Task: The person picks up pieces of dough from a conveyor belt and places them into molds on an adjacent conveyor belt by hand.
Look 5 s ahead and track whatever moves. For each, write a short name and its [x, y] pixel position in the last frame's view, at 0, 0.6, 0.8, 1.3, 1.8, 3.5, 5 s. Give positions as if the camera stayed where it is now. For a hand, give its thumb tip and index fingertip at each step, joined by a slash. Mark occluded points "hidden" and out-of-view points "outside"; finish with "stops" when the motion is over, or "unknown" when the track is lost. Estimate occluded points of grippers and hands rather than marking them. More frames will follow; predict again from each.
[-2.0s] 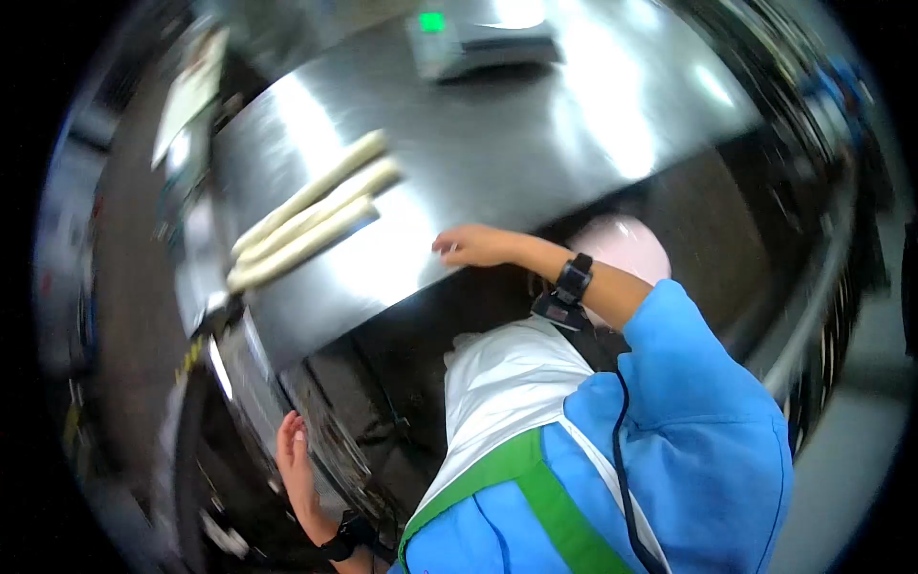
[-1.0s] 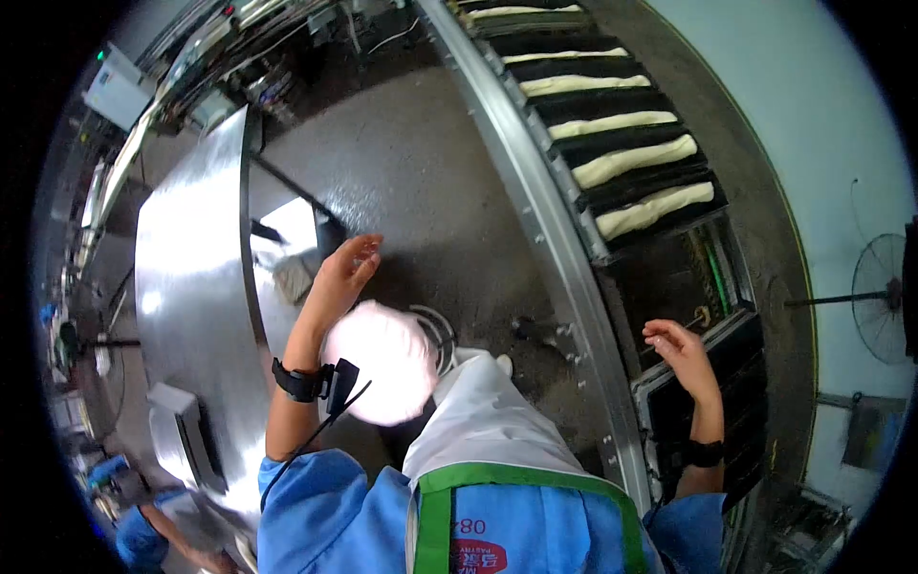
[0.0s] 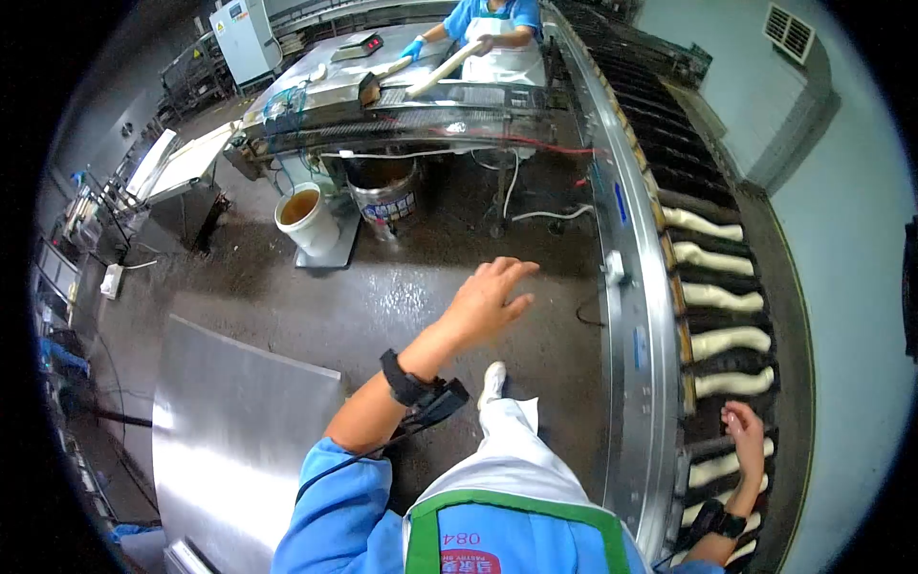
long pale dough log: hidden [390, 90] [390, 90] [393, 85] [398, 90] [668, 138] [673, 152]
left hand: [525, 302]/[532, 269] [364, 142]/[362, 133] [380, 119]/[380, 115] [377, 100]/[377, 100] [385, 99]/[388, 102] [482, 80]/[485, 82] [374, 99]/[374, 101]
right hand: [730, 414]/[727, 408] [520, 136]/[520, 136] [474, 120]/[475, 121] [409, 97]/[409, 90] [409, 95]/[413, 94] [643, 127]/[655, 124] [404, 97]/[404, 86]

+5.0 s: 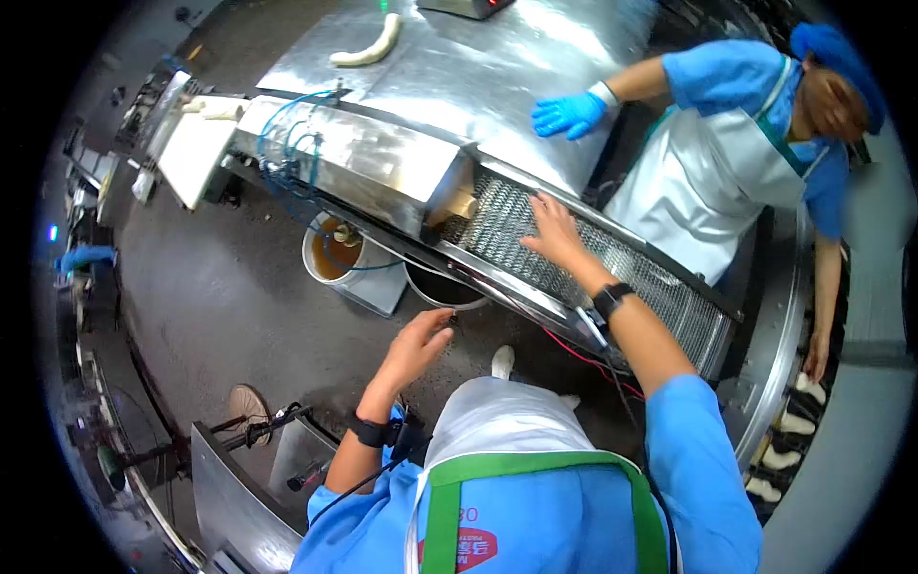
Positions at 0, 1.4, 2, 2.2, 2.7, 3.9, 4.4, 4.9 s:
long pale dough log: [462, 205] [767, 435] [748, 525] [738, 517] [774, 478] stops
left hand: [450, 333]/[451, 312] [630, 352]/[633, 339] [720, 429]/[724, 420] [723, 433]/[725, 423] [647, 400]/[652, 380] [452, 333]/[456, 310] [471, 334]/[475, 310] [422, 360]/[422, 337]
right hand: [525, 242]/[535, 200] [785, 439]/[785, 410] [748, 531]/[746, 521] [730, 517]/[734, 514] [769, 446]/[785, 444] [525, 265]/[525, 239] [530, 241]/[539, 207] [485, 243]/[494, 207]

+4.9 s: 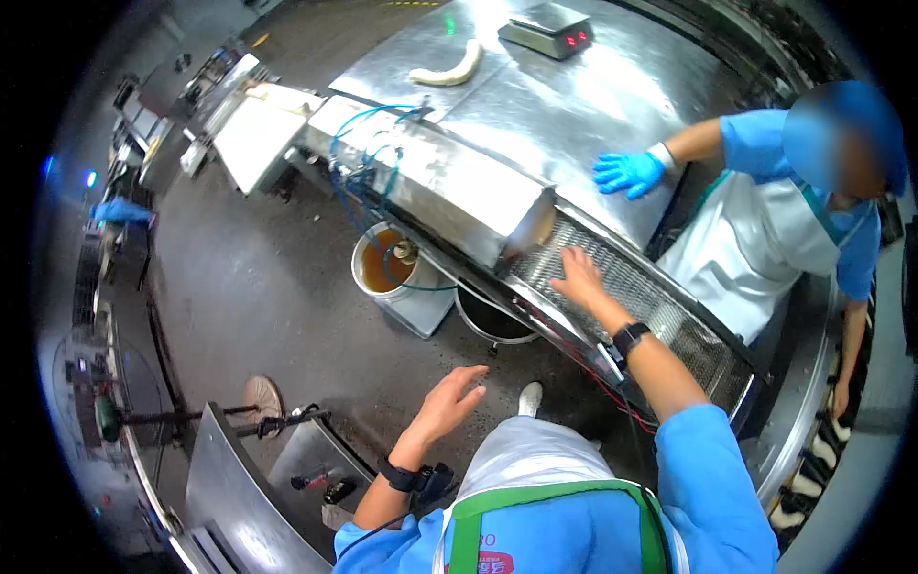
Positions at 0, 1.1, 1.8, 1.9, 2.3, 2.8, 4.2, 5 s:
long pale dough log: hidden [650, 305] outside outside outside outside hidden hidden
left hand: [482, 392]/[484, 370] [515, 399]/[520, 381] [702, 506]/[706, 497] [704, 518]/[707, 509] [695, 531]/[698, 520] [650, 559]/[654, 544] outside outside
right hand: [552, 285]/[564, 251] [595, 272]/[592, 271] [779, 571]/[779, 565] [763, 569]/[762, 563] [757, 564]/[756, 565] [764, 571]/[764, 571] outside outside

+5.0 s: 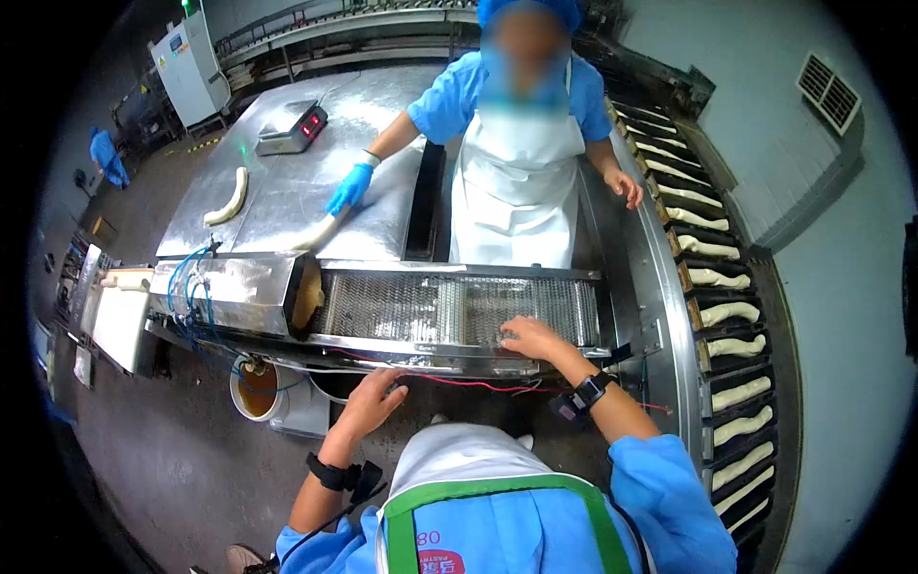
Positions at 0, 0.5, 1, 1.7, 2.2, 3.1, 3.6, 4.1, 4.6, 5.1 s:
long pale dough log: hidden [347, 328] [347, 328] [381, 329] [621, 370] [795, 511] [749, 518] [754, 503] stops
left hand: [405, 390]/[404, 372] [447, 391]/[447, 372] [420, 426]/[418, 407] [350, 417]/[351, 404] [463, 383]/[473, 370] [642, 447]/[647, 436] [631, 510]/[637, 498] [535, 480]/[542, 463] [390, 464]/[391, 446] [327, 482]/[324, 466]
right hand: [503, 345]/[503, 331] [536, 356]/[538, 342] [488, 372]/[485, 353] [375, 343]/[376, 328] [584, 323]/[582, 308] [817, 501]/[813, 490] [727, 514]/[735, 520] [714, 535]/[721, 530] [441, 433]/[437, 419] [326, 401]/[325, 388]

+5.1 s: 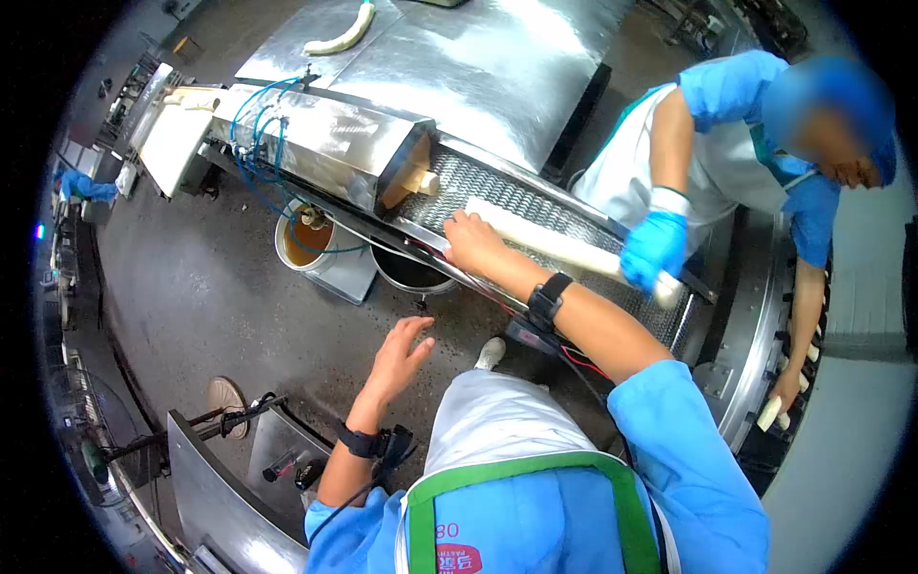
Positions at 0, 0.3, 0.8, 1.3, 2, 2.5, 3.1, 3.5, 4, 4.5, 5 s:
long pale dough log: [423, 182] [427, 182] [480, 231] [811, 491] [781, 486] [789, 475] [755, 360] stops
left hand: [430, 343]/[429, 322] [408, 362]/[406, 344] [453, 339]/[454, 324] [637, 361]/[642, 352] [675, 401]/[678, 392] [673, 411]/[676, 400] [635, 395]/[640, 378] [540, 322]/[543, 301] [439, 295]/[440, 275] [398, 293]/[397, 275] [374, 306]/[373, 288]
right hand: [450, 248]/[451, 232] [423, 197]/[431, 176] [472, 218]/[469, 218] [807, 486]/[809, 454] [747, 453]/[740, 451] [726, 445]/[734, 458] [740, 412]/[759, 411] [671, 306]/[691, 272] [519, 239]/[522, 205] [470, 231]/[471, 209] [458, 219]/[467, 186]

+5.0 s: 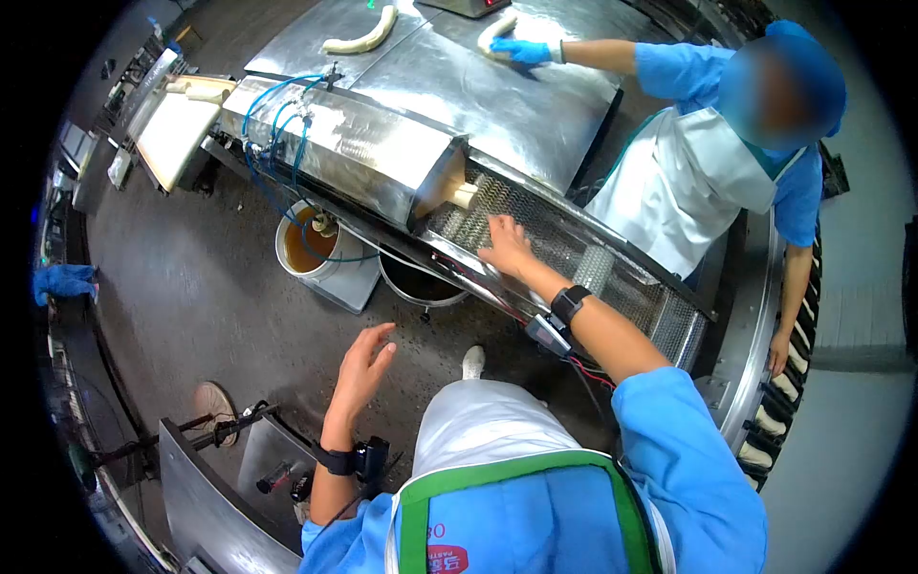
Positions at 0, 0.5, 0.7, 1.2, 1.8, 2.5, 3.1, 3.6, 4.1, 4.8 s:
long pale dough log: [460, 194] [484, 207] [495, 210] [788, 445] [730, 552] [734, 533] [746, 549] stops
left hand: [394, 349]/[393, 328] [390, 362]/[389, 344] [415, 349]/[417, 330] [605, 344]/[606, 332] [702, 443]/[701, 435] [663, 479]/[667, 462] [537, 451]/[543, 426] [383, 471]/[384, 448] [398, 468]/[401, 441] [399, 463]/[403, 439]
right hand: [480, 254]/[491, 218] [456, 207]/[460, 189] [467, 221]/[473, 208] [762, 394]/[752, 369] [713, 544]/[712, 538] [706, 510]/[711, 517] [696, 407]/[701, 391] [447, 325]/[448, 310] [482, 369]/[478, 344] [503, 349]/[504, 324]

